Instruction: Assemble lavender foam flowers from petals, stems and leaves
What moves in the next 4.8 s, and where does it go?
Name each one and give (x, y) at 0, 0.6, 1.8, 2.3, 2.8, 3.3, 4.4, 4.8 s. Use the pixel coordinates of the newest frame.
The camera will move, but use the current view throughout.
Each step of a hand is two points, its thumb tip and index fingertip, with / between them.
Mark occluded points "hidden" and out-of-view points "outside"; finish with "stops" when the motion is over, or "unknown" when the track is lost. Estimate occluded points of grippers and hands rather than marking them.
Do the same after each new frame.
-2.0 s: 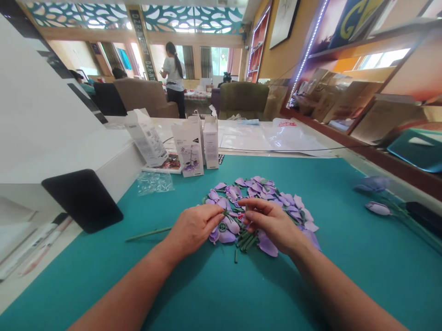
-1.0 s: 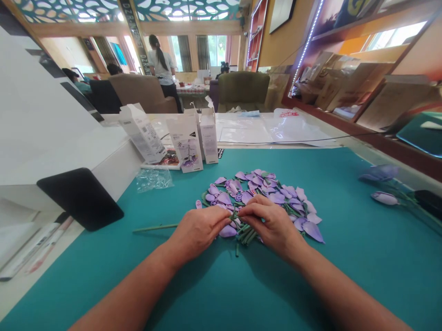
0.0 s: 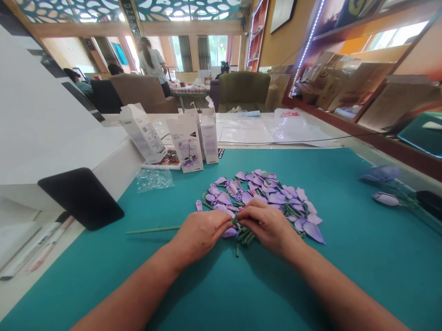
long green flower stem with sepals: (192, 225) (209, 217) (214, 199) (189, 204) (186, 203) (190, 208) (198, 211) (202, 212)
left hand: (231, 225)/(230, 227) (221, 217)/(225, 216) (216, 202)/(215, 197) (199, 188)/(201, 182) (196, 187)/(198, 181) (200, 189)/(203, 185) (212, 194)/(211, 190) (216, 196)/(214, 192)
right hand: (242, 219)/(237, 223) (257, 202)/(254, 205) (264, 207)/(257, 210) (254, 220)/(247, 220) (268, 202)/(259, 203) (258, 191)/(251, 194) (310, 229)/(308, 236) (311, 238)/(308, 244)

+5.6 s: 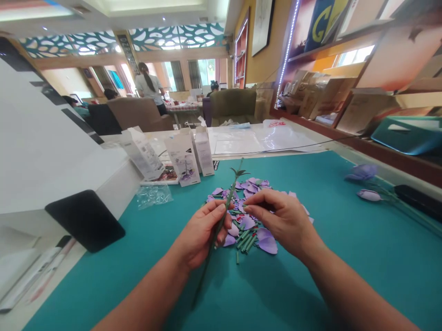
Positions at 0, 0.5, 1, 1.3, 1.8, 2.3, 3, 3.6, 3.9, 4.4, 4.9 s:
long green flower stem with sepals: (220, 223) (229, 223) (230, 217) (231, 215) (234, 213) (234, 214) (233, 220) (236, 228) (233, 235) (227, 230) (227, 224)
left hand: (229, 205)/(229, 209) (237, 203)/(235, 212) (235, 206)/(233, 215) (234, 207)/(232, 218) (236, 209)/(234, 220) (238, 209)/(235, 221) (238, 207)/(232, 220) (242, 219)/(239, 227) (240, 227)/(238, 228) (240, 216)/(232, 217) (237, 217)/(229, 220)
right hand: (246, 207)/(246, 209) (243, 207)/(241, 209) (241, 208)/(241, 214) (240, 210)/(241, 216) (240, 210)/(241, 219) (239, 211)/(241, 218) (241, 208)/(243, 212) (230, 246)/(235, 252) (238, 260)/(238, 262) (277, 229)/(269, 229) (284, 233)/(282, 238)

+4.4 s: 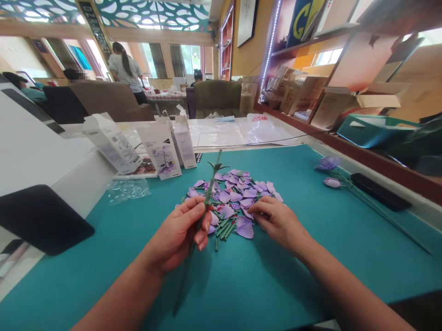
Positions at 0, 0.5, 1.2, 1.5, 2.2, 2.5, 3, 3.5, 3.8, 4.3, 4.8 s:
long green flower stem with sepals: (201, 219) (202, 214) (203, 185) (200, 187) (205, 188) stops
small green connector piece: hidden hidden (213, 179) (204, 189) (212, 193) (212, 194) (211, 194) (210, 195) (212, 195) (214, 195) hidden
left hand: (213, 204)/(207, 207) (211, 206)/(205, 210) (208, 181)/(208, 182) (203, 184)/(206, 184) (209, 187)/(209, 190) (209, 188)/(211, 190) (208, 188)/(214, 190) (209, 190)/(216, 190) (211, 192)/(217, 187) (215, 197)/(215, 187) (213, 197)/(214, 183)
right hand: (253, 216)/(245, 217) (260, 219)/(258, 224) (212, 183)/(219, 182) (201, 188)/(208, 187) (214, 194)/(216, 191) (213, 194)/(218, 193) stops

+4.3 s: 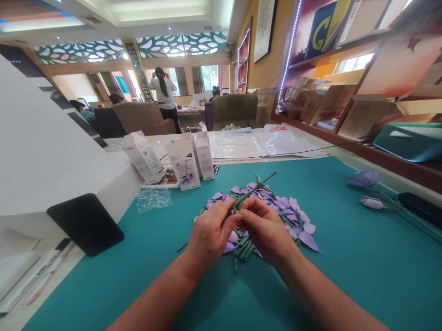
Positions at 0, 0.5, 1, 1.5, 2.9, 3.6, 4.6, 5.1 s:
long green flower stem with sepals: (231, 208) (230, 207) (229, 208) (231, 209) (201, 210) (215, 228) (222, 201) (222, 203)
small green connector piece: hidden hidden hidden hidden hidden (287, 227) (232, 195) (233, 199)
left hand: (238, 214)/(238, 204) (237, 215)/(237, 199) (236, 215)/(236, 202) (235, 214)/(237, 204) (206, 191)/(211, 199) (224, 206)/(227, 217) (230, 192)/(226, 210) (228, 194)/(226, 213)
right hand: (240, 211)/(243, 213) (239, 210)/(241, 214) (239, 209)/(241, 213) (239, 211)/(241, 212) (298, 227)/(293, 232) (294, 233)/(289, 234) (234, 198)/(235, 197) (233, 202)/(234, 201)

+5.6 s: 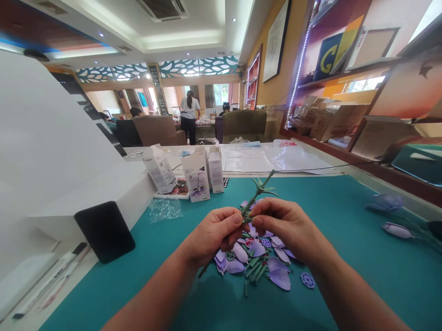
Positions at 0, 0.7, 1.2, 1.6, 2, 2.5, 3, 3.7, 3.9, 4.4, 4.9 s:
long green flower stem with sepals: (240, 220) (241, 222) (241, 220) (239, 219) (240, 220) (238, 226) (243, 239) (224, 236) (224, 233) (219, 230) (223, 232)
left hand: (247, 214)/(242, 232) (249, 216)/(243, 233) (248, 214)/(243, 233) (245, 210)/(243, 228) (246, 211)/(243, 229) (248, 220)/(243, 238) (253, 240)/(243, 256) (240, 237)/(227, 245) (235, 233)/(222, 246) (229, 230)/(222, 241) (232, 233)/(230, 241)
right hand: (250, 222)/(253, 221) (249, 225)/(255, 225) (246, 222)/(251, 223) (249, 214)/(250, 214) (249, 216)/(253, 217) (262, 220)/(253, 218) (256, 241)/(259, 241) (259, 227)/(258, 231) (244, 246)/(239, 248) (232, 252)/(228, 256) (248, 234)/(251, 237)

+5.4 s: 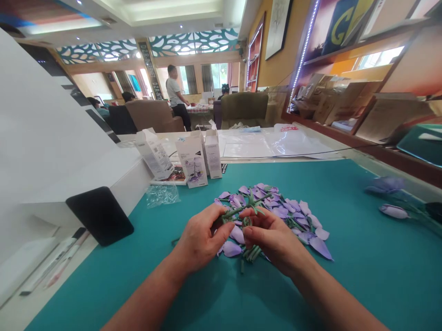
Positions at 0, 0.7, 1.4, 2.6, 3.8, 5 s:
long green flower stem with sepals: (222, 218) (226, 221) (227, 221) (223, 219) (209, 218) (224, 220)
small green leaf piece: (246, 222) (242, 223) (242, 226) (254, 216) hidden hidden
left hand: (232, 223)/(229, 224) (236, 225)/(226, 233) (236, 226)/(228, 234) (234, 224)/(228, 231) (226, 222)/(220, 228) (233, 222)/(228, 230)
right hand: (244, 229)/(240, 218) (243, 228)/(241, 221) (243, 230)/(243, 225) (254, 214)/(251, 209) (247, 221)/(246, 227) (242, 214)/(245, 223)

